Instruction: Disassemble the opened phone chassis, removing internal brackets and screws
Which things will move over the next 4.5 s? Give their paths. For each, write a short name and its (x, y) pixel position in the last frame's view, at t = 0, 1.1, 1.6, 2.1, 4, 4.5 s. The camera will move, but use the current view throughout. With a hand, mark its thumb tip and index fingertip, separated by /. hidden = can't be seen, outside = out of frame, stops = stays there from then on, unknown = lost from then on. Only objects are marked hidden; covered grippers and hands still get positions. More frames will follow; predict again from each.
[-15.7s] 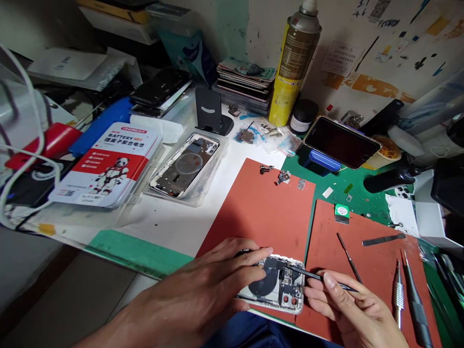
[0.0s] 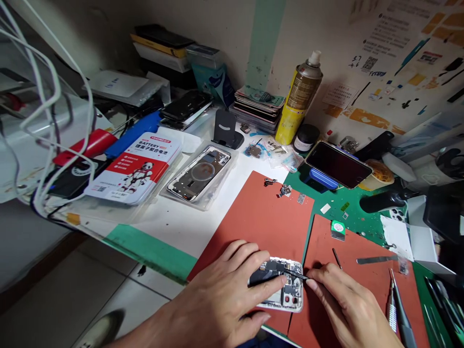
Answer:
black tweezers: (303, 277) (299, 276) (299, 276) (299, 275) outside hidden
left hand: (270, 312)/(288, 282) (252, 292)/(274, 276) stops
right hand: (324, 283)/(305, 281) (319, 282)/(304, 282) (315, 285)/(301, 286) (319, 280)/(303, 282) outside outside

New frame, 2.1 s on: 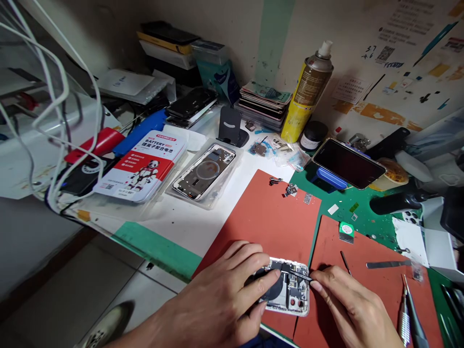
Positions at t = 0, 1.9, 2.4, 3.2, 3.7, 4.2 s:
opened white phone chassis: (273, 285) hidden hidden (296, 307) (287, 261) (287, 261)
black tweezers: (305, 278) outside hidden hidden hidden hidden
right hand: (327, 285)/(309, 285) outside outside (315, 317)/(286, 311) (303, 256)/(291, 268) (299, 256)/(294, 274)

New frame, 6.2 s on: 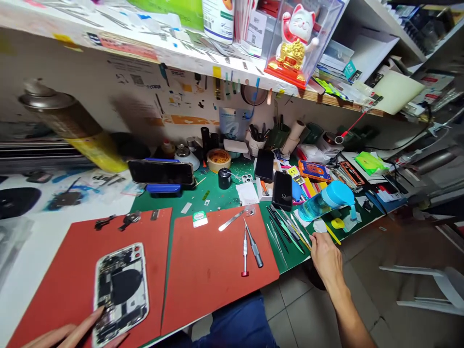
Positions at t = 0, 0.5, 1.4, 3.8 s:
right hand: (312, 236)/(313, 237) (257, 252)/(255, 254) (259, 258)/(255, 256) unknown

